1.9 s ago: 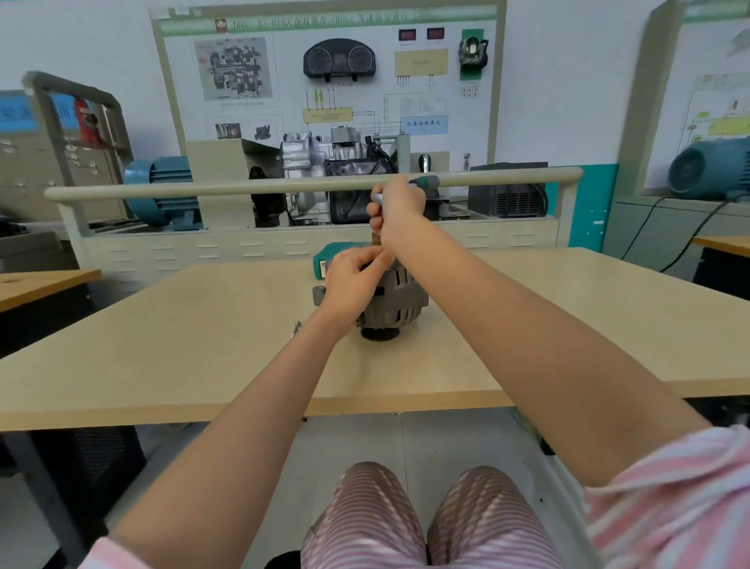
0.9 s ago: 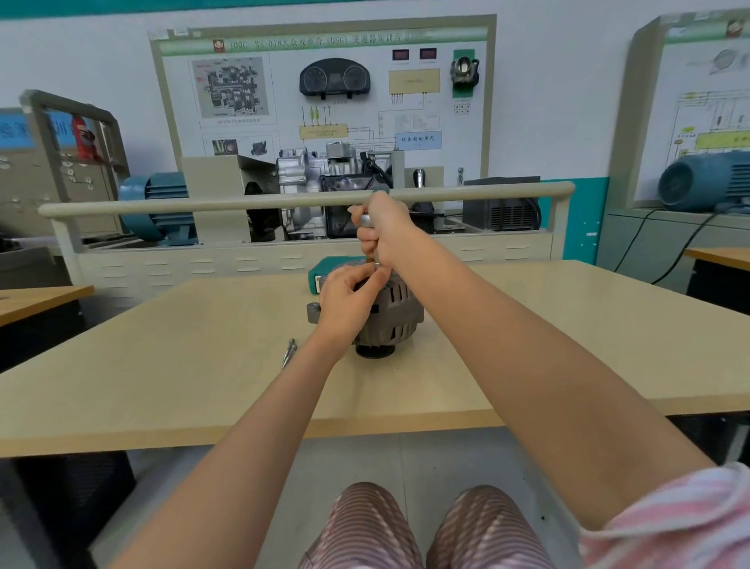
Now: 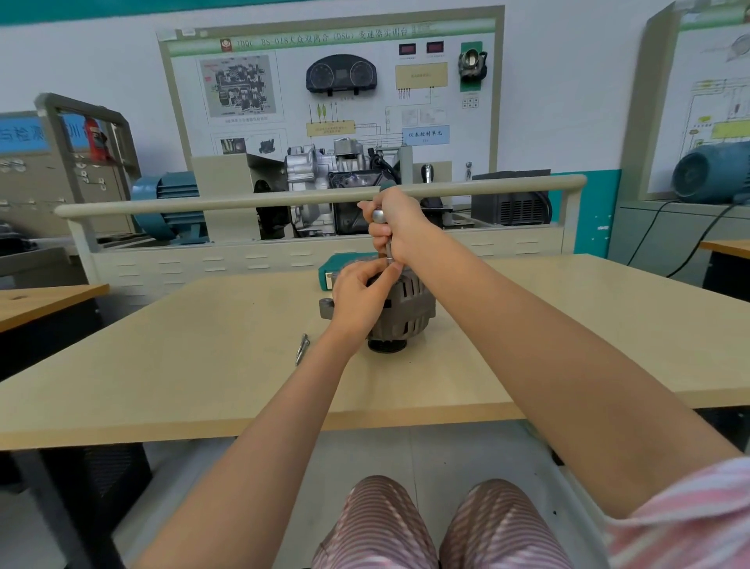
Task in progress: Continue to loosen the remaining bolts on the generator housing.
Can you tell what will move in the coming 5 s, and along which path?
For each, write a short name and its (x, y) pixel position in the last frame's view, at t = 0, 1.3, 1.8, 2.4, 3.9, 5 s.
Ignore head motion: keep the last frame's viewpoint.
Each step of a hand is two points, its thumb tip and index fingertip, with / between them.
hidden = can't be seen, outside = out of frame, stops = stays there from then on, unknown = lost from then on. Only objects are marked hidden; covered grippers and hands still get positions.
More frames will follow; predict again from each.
ratchet wrench with green handle: (381, 215) (387, 213) (383, 209) (414, 204) (420, 203) (387, 212)
left hand: (396, 260)/(406, 265) (396, 260)/(410, 257) (395, 262)/(411, 263) (394, 262)/(411, 269) (392, 267)/(403, 281) (398, 256)/(412, 266)
right hand: (376, 211)/(363, 208) (381, 212)/(371, 207) (384, 208)/(369, 207) (406, 204)/(398, 205) (401, 203)/(406, 205) (380, 211)/(371, 210)

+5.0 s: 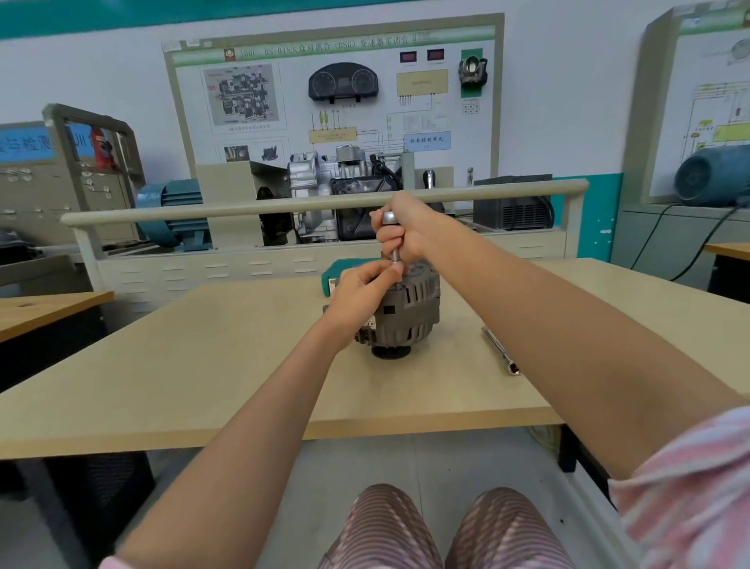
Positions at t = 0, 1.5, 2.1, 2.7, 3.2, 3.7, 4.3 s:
ratchet wrench with green handle: (390, 218) (387, 218) (418, 207) (373, 221) (414, 213) (387, 218) (386, 218)
right hand: (384, 217)/(374, 216) (380, 213)/(366, 215) (406, 211)/(404, 208) (360, 216)/(343, 215) (411, 213)/(401, 210) (391, 210)/(375, 214) (378, 215)/(364, 215)

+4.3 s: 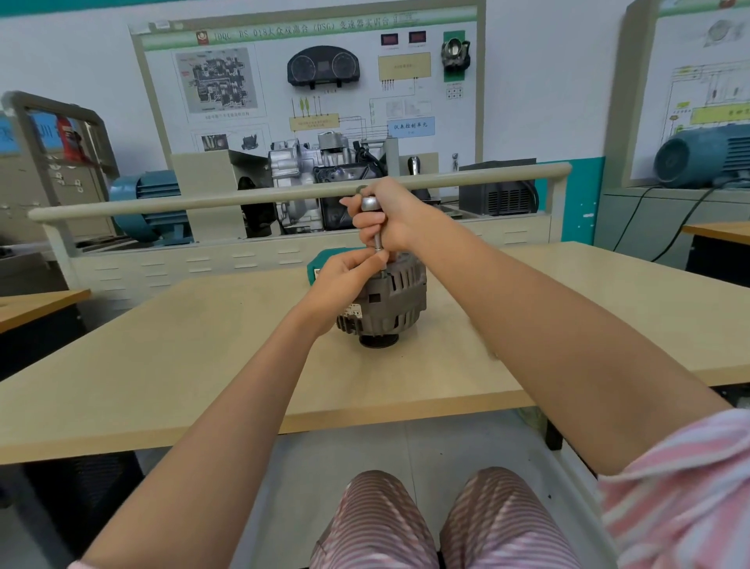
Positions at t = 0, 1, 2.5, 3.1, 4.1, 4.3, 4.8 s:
ratchet wrench with green handle: (369, 204) (374, 203) (380, 199) (413, 195) (412, 193) (388, 197) (373, 202)
left hand: (386, 252)/(401, 257) (390, 251)/(402, 257) (388, 253)/(397, 263) (378, 264)/(390, 276) (384, 260)/(396, 272) (386, 257)/(400, 262) (387, 255)/(399, 259)
right hand: (361, 201)/(346, 201) (359, 206)/(341, 205) (380, 193)/(367, 193) (406, 192)/(395, 199) (400, 194)/(391, 196) (382, 192)/(369, 194) (375, 196)/(362, 196)

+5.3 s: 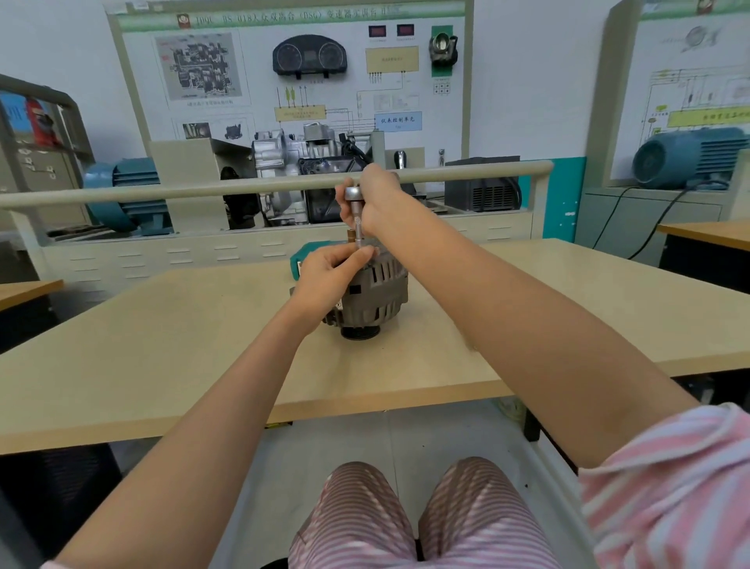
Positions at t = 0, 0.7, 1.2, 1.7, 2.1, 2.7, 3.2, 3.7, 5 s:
ratchet wrench with green handle: (354, 194) (397, 190) (350, 194) (381, 188) (345, 195) (398, 184) (347, 194) (387, 180) (351, 192)
left hand: (369, 246)/(381, 251) (364, 253)/(375, 266) (368, 245)/(379, 244) (366, 248)/(381, 255) (369, 243)/(381, 245) (360, 259)/(376, 271) (367, 243)/(379, 244) (361, 253)/(373, 262) (366, 241)/(379, 244)
right hand: (362, 184)/(352, 183) (382, 186)/(389, 188) (340, 196)/(325, 189) (371, 186)/(368, 186) (331, 203)/(310, 199) (381, 180)/(383, 187) (338, 195)/(321, 196) (369, 180)/(374, 187) (333, 201)/(317, 199)

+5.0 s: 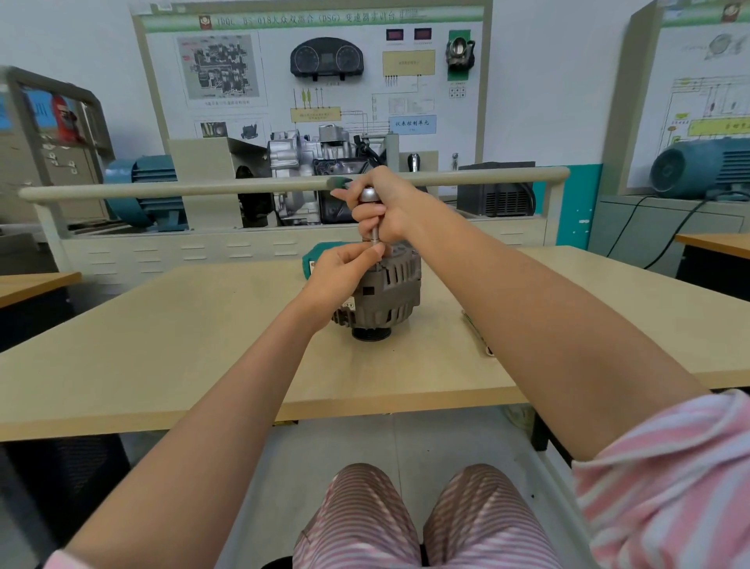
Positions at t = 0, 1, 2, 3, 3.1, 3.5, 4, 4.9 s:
ratchet wrench with green handle: (367, 194) (369, 194) (370, 194) (397, 190) (373, 193) (369, 194) (415, 189) (371, 195)
left hand: (380, 243)/(394, 246) (383, 245)/(395, 248) (383, 245)/(394, 251) (379, 249)/(392, 256) (380, 245)/(394, 248) (380, 247)/(392, 248) (376, 253)/(390, 263) (380, 249)/(391, 247)
right hand: (349, 202)/(333, 199) (355, 198)/(337, 195) (372, 188)/(359, 189) (385, 184)/(376, 188) (376, 189)/(364, 188) (350, 202)/(328, 201) (398, 185)/(394, 191) (374, 188)/(361, 189)

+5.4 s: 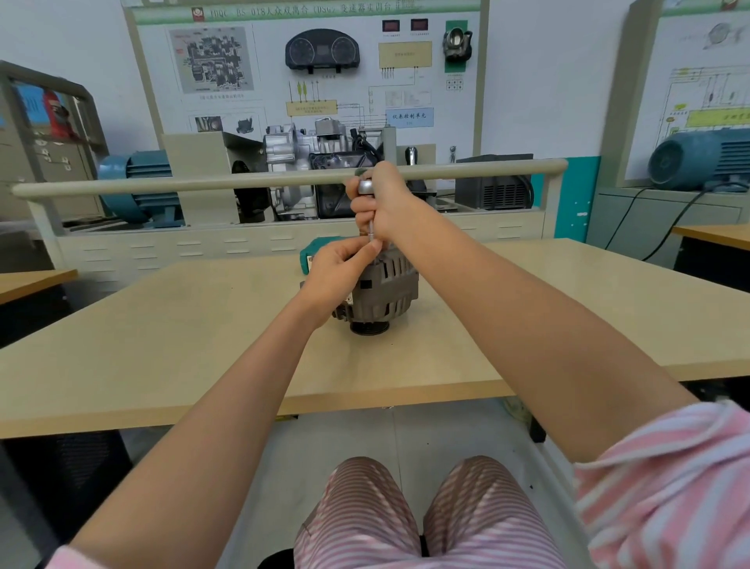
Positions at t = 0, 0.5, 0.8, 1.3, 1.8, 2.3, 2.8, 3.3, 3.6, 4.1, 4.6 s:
ratchet wrench with green handle: (366, 187) (370, 186) (408, 185) (365, 187) (407, 183) (370, 186) (368, 187) (391, 180) (367, 186) (369, 187) (401, 176)
left hand: (378, 239)/(393, 239) (381, 242)/(391, 239) (377, 246)/(390, 254) (381, 242)/(393, 251) (376, 246)/(385, 250) (379, 237)/(394, 242) (382, 241)/(393, 247) (375, 245)/(389, 259) (378, 236)/(387, 251) (378, 240)/(391, 254) (370, 249)/(385, 258)
right hand: (363, 183)/(349, 179) (362, 184)/(353, 179) (398, 182)/(392, 185) (342, 183)/(321, 191) (397, 182)/(382, 185) (360, 187)/(341, 187) (362, 184)/(355, 179) (381, 177)/(371, 180) (355, 188)/(337, 180) (363, 183)/(357, 180) (390, 177)/(389, 182)

